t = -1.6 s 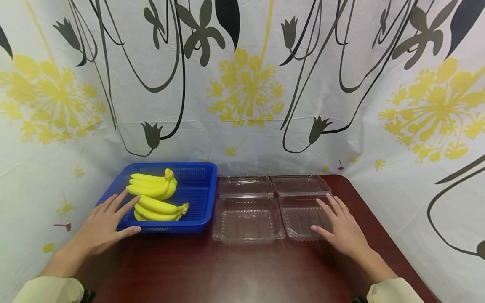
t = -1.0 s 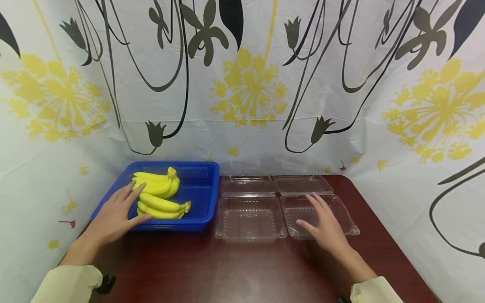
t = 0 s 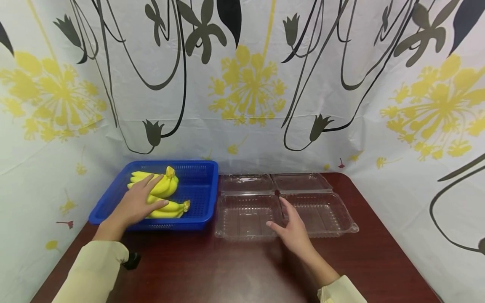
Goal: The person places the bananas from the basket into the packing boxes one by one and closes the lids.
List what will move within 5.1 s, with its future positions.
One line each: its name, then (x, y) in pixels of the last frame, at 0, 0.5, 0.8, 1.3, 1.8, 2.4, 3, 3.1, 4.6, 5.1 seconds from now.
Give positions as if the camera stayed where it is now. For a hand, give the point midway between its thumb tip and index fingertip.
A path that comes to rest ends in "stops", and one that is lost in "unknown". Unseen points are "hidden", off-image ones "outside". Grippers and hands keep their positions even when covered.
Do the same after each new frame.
yellow banana bunch: (159, 184) (159, 184) (159, 184) (159, 184) (164, 187) (164, 187) (165, 186) (167, 185) (208, 169) (222, 179)
left hand: (169, 189) (174, 179) (178, 172) (181, 172) (182, 176) (174, 179) (168, 174) (169, 173) (201, 175) (214, 184)
right hand: (278, 210) (272, 215) (271, 215) (272, 216) (274, 220) (276, 224) stops

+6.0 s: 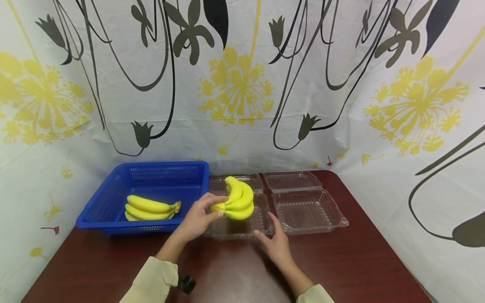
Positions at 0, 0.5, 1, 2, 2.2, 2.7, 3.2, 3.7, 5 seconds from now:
yellow banana bunch: (238, 199) (244, 212) (244, 215) (240, 214) (240, 213) (241, 214) (244, 214) stops
left hand: (230, 206) (235, 214) (232, 217) (224, 212) (224, 212) (228, 212) (247, 215) (245, 213) (242, 214)

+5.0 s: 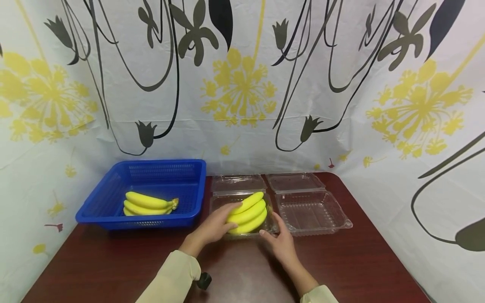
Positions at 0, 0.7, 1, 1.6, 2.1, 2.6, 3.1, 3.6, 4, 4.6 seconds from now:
left hand: (244, 214) (224, 213) (220, 214) (219, 216) (219, 216) (218, 216) (218, 217) stops
right hand: (271, 221) (275, 215) (279, 207) (278, 189) (275, 180) stops

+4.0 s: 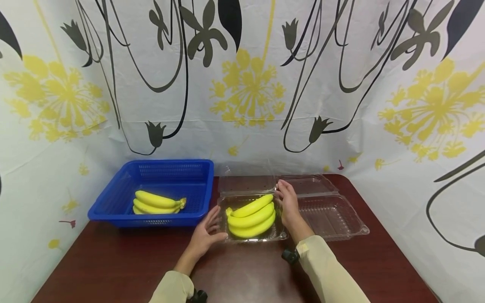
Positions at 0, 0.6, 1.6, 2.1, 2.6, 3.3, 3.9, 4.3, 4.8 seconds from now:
right hand: (284, 182) (285, 181) (286, 176) (290, 190) (285, 205) (281, 212) stops

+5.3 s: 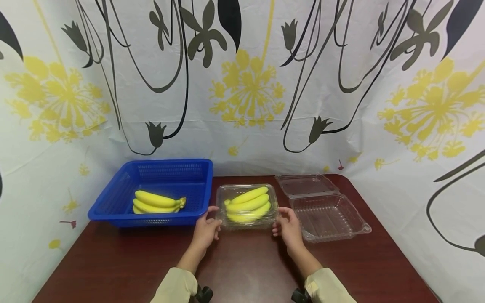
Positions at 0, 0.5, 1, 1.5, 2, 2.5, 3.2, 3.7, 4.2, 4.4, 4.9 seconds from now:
clear plastic clamshell box: (247, 206) (247, 206) (247, 206) (247, 202) (244, 195) stops
left hand: (224, 215) (224, 215) (224, 214) (221, 210) (223, 210) (228, 210) (234, 209) (225, 210) (198, 204) (190, 203) (173, 200)
right hand: (282, 215) (282, 214) (282, 213) (281, 207) (277, 204) (282, 204) (279, 203) (291, 204) (314, 206) (323, 206) (336, 209)

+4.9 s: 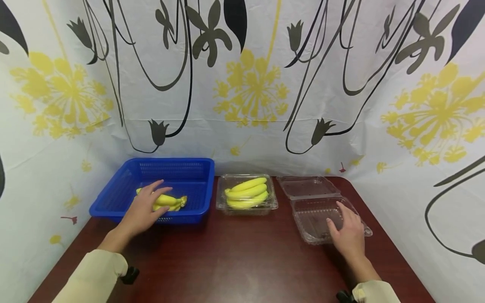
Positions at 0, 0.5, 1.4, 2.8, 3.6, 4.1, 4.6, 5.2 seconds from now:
yellow banana bunch: (163, 201) (163, 201) (158, 203) (161, 202) (163, 201) (162, 200) (168, 188) (186, 177)
clear plastic clamshell box: (321, 210) (320, 211) (315, 209) (301, 210) stops
left hand: (175, 198) (168, 196) (155, 200) (151, 202) (152, 203) (153, 198) (159, 185) (175, 176)
right hand: (338, 211) (354, 212) (353, 217) (338, 220) stops

